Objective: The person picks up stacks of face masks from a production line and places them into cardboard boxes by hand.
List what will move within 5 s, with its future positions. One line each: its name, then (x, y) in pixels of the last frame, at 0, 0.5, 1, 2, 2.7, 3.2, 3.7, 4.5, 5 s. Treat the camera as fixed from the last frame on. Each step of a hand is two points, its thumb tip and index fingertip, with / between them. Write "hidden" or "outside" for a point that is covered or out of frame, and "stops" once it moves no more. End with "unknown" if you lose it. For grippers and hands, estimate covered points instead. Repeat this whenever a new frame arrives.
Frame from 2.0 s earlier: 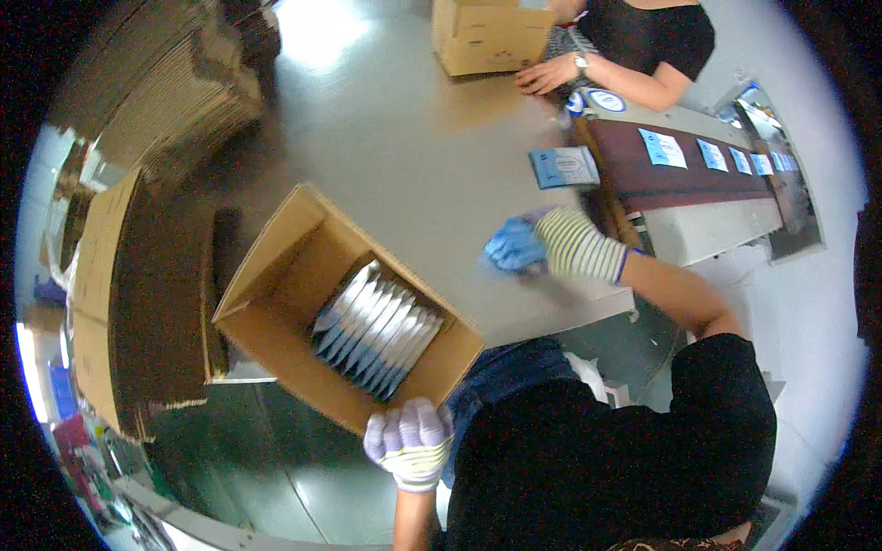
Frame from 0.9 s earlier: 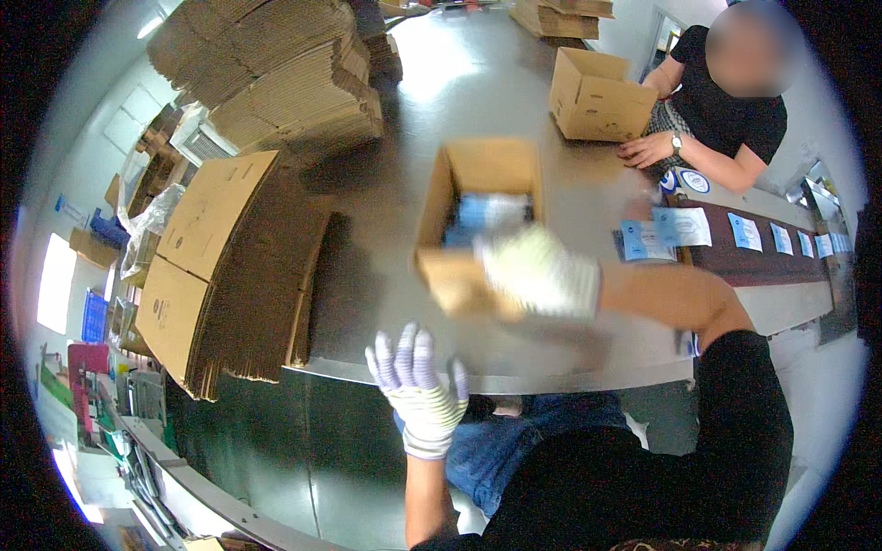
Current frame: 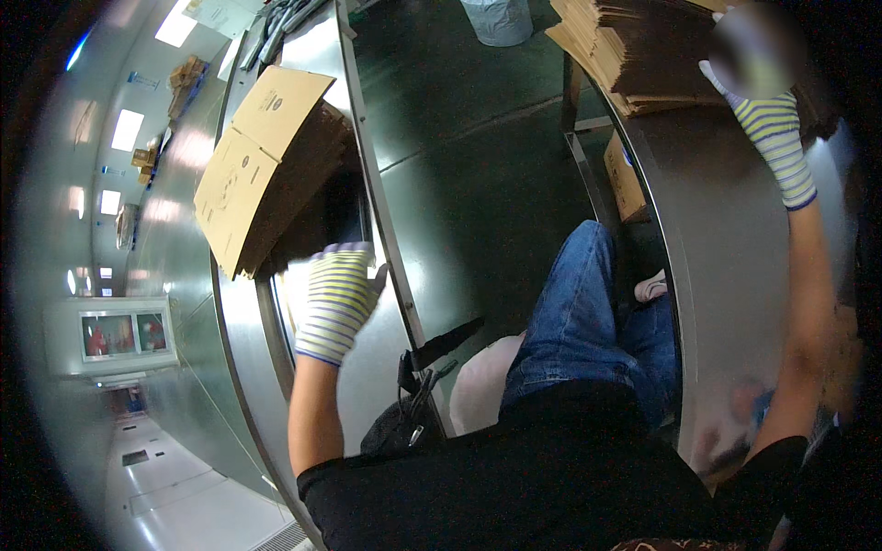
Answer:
brown cardboard box: outside outside outside outside (811, 352) (776, 309) (746, 280) (765, 204) (744, 271)
left hand: (376, 277)/(366, 258) (362, 228)/(324, 210) (360, 195)/(328, 171) (631, 12)/outside (796, 309)/(797, 278) (755, 249)/(761, 238) (763, 324)/(757, 308) (779, 241)/(781, 220) (664, 262)/(668, 250)
right hand: (703, 58)/(712, 13) (712, 96)/(720, 55) (672, 239)/(686, 210) (678, 258)/(686, 242) (805, 327)/(815, 316) (810, 325)/(818, 310) (806, 311)/(812, 294) (829, 355)/(830, 347) (745, 292)/(764, 283)

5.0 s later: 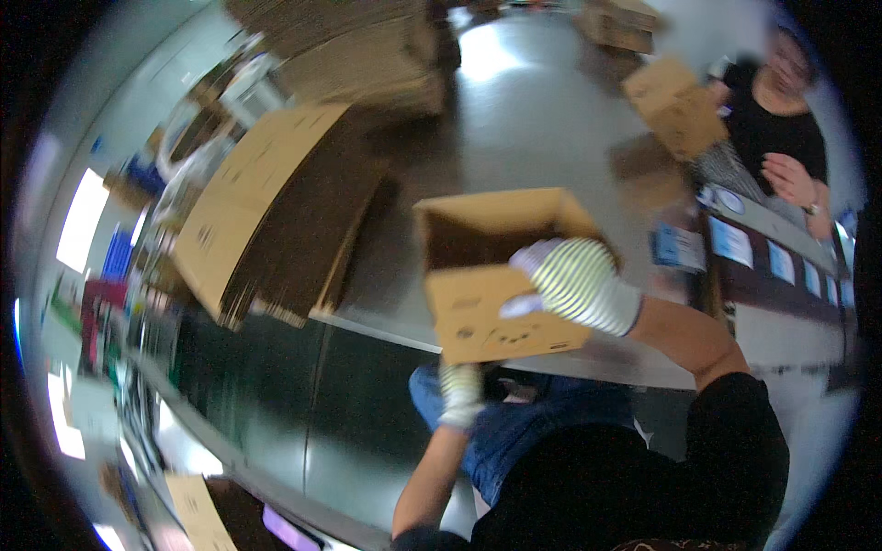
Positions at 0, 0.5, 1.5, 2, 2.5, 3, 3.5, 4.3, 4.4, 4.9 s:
brown cardboard box: (510, 275) (495, 271) (489, 266) (486, 264) (485, 266) (482, 268) (475, 272) (482, 271) stops
stack of blue and white mask packets: hidden hidden hidden hidden (695, 244) (695, 244) (695, 244) (695, 244) (695, 244) (651, 295)
left hand: (466, 345)/(461, 332) (431, 336)/(424, 310) (458, 343)/(451, 353) (458, 344)/(455, 354) (461, 348)/(456, 357) (486, 352)/(467, 356) (484, 352)/(462, 361) (501, 348)/(470, 358) (502, 348)/(472, 359) (513, 353)/(482, 362)
right hand: (508, 314)/(521, 273) (509, 296)/(532, 278) (533, 240)/(529, 231) (534, 237)/(531, 244) (535, 235)/(532, 244) (518, 227)/(517, 230) (558, 290)/(556, 273) (696, 223)/(690, 207) (695, 226)/(685, 212) (646, 320)/(656, 287)

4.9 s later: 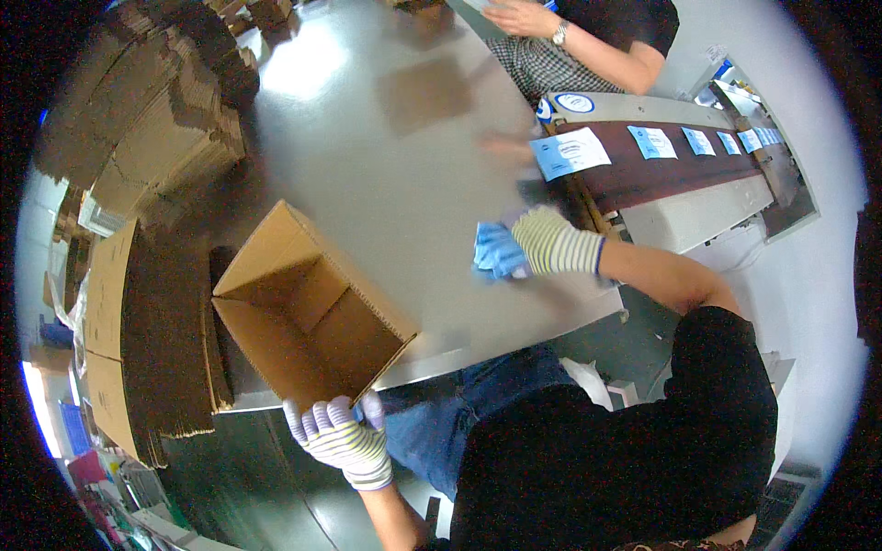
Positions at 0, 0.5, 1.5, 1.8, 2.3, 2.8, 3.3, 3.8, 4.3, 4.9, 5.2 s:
brown cardboard box: (311, 311) (318, 330) (383, 331) (400, 318) (385, 322) (375, 344) (373, 358) (351, 376) (344, 362) (387, 345) (394, 333)
stack of blue and white mask packets: (507, 249) (330, 353) (400, 353) (400, 353) (400, 353) (400, 353) (400, 353) (400, 353) hidden hidden hidden
stack of blue and white mask packets: hidden (532, 178) (532, 178) (532, 178) (534, 191) (531, 215) (508, 314) (476, 217) (372, 327) (365, 319) (365, 319)
left hand: (370, 386)/(347, 405) (429, 396)/(412, 406) (428, 397)/(402, 411) (429, 398)/(406, 410) (423, 398)/(404, 412) (430, 398)/(409, 414) (430, 395)/(406, 411) (444, 395)/(421, 411) (443, 405)/(430, 412) (434, 405)/(416, 407) (429, 403)/(412, 405)
right hand: (520, 269)/(519, 231) (381, 353)/(332, 314) (589, 130)/(588, 114) (574, 137)/(572, 124) (542, 198)/(536, 180) (551, 231)/(541, 202) (522, 336)/(505, 290) (474, 284)/(430, 232) (425, 403)/(403, 386) (578, 137)/(580, 127) (557, 143)/(556, 132)

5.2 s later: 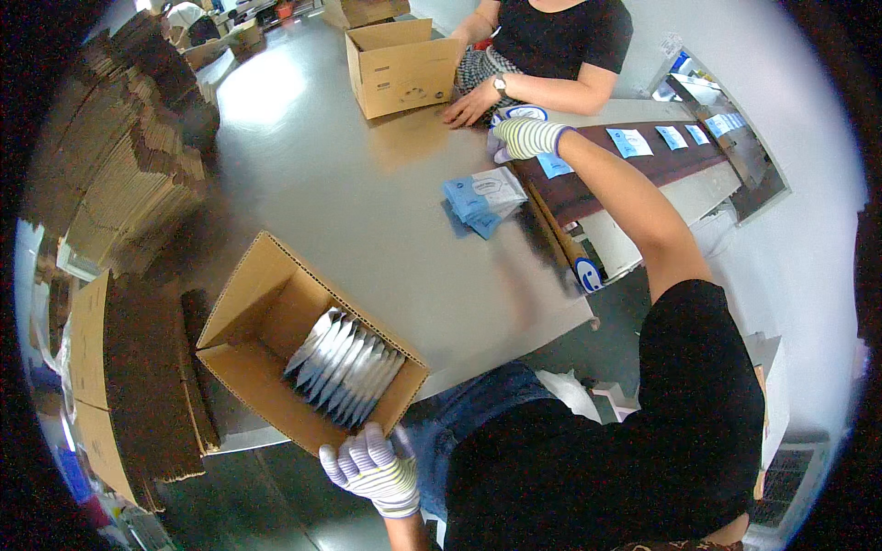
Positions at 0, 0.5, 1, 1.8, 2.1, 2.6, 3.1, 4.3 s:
brown cardboard box: (309, 347) (302, 342) (294, 363) (261, 406) (216, 427) (226, 229) (193, 47) (193, 47)
brown cardboard box: (92, 394) (92, 394) (92, 394) (92, 394) (92, 394) (92, 394) (92, 394) (273, 370)
stack of blue and white mask packets: (484, 198) (488, 204) (478, 333) (287, 310) (277, 348) hidden hidden hidden
left hand: (391, 426)/(372, 428) (387, 425)/(370, 428) (393, 422)/(373, 425) (403, 425)/(388, 424) (384, 438)/(366, 440) (335, 426)/(299, 407) (179, 483)/(142, 479) (266, 499)/(221, 454)
right hand: (501, 156)/(500, 146) (484, 189)/(483, 188) (500, 337)/(478, 302) (353, 327)/(308, 290) (338, 415)/(297, 366) (295, 230)/(281, 211) (351, 350)/(332, 322) (347, 359)/(332, 335)

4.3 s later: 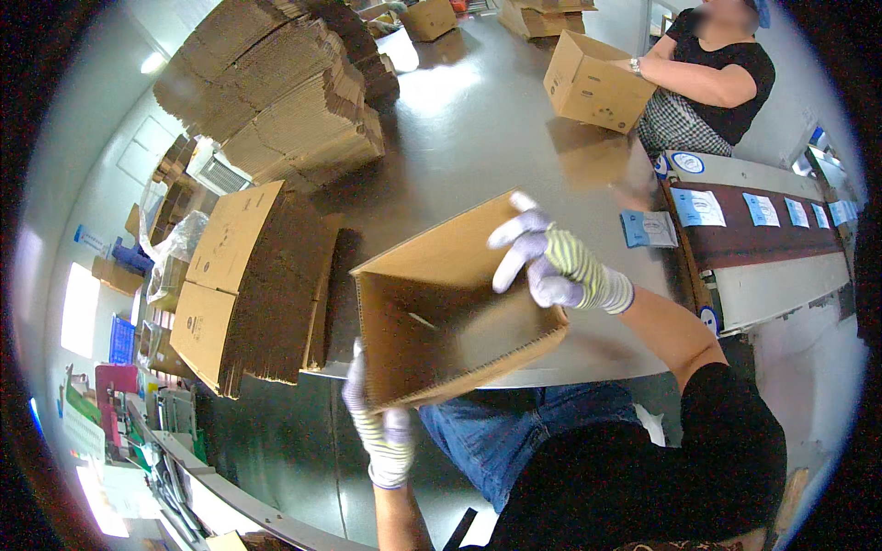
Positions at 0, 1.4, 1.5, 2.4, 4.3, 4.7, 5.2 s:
brown cardboard box: (448, 306) (427, 282) (436, 283) (441, 314) (433, 302) (459, 295) (465, 298)
left hand: (396, 408)/(363, 360) (396, 370)/(384, 347) (441, 364)/(442, 343) (425, 406)/(412, 389) (466, 384)/(450, 380) (505, 370)/(484, 369) (509, 368)/(487, 371)
right hand: (525, 312)/(513, 292) (503, 297)/(513, 238) (484, 314)/(494, 249) (554, 369)/(551, 226) (481, 435)/(439, 414) (481, 441)/(445, 420) (530, 482)/(505, 462)

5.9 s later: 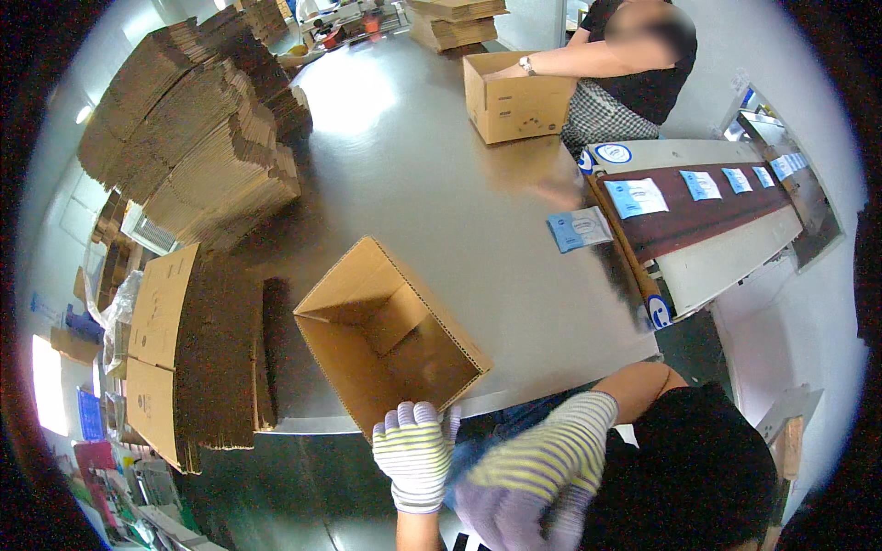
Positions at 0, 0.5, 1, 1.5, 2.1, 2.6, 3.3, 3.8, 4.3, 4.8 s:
brown cardboard box: (389, 337) (379, 331) (377, 337) (381, 335) (378, 341) (386, 338) (400, 343) (431, 364) (369, 374) (404, 339)
stack of blue and white mask packets: (579, 229) (579, 229) (579, 229) (579, 229) (573, 225) (551, 311) (400, 402) (441, 403) (432, 391) (432, 391)
left hand: (454, 409)/(427, 415) (429, 425)/(411, 425) (426, 426)/(406, 437) (422, 425)/(402, 435) (411, 423)/(401, 437) (421, 422)/(409, 439) (473, 443)/(451, 458) (512, 458)/(490, 475) (445, 463)/(437, 472) (470, 415)/(449, 428)
right hand: (510, 502)/(470, 481) (429, 432)/(441, 392) (421, 441)/(433, 402) (426, 436)/(427, 400) (580, 202)/(566, 189) (559, 320)/(562, 293) (447, 424)/(397, 381) (463, 410)/(455, 397) (503, 411)/(470, 375) (603, 196)/(601, 184)

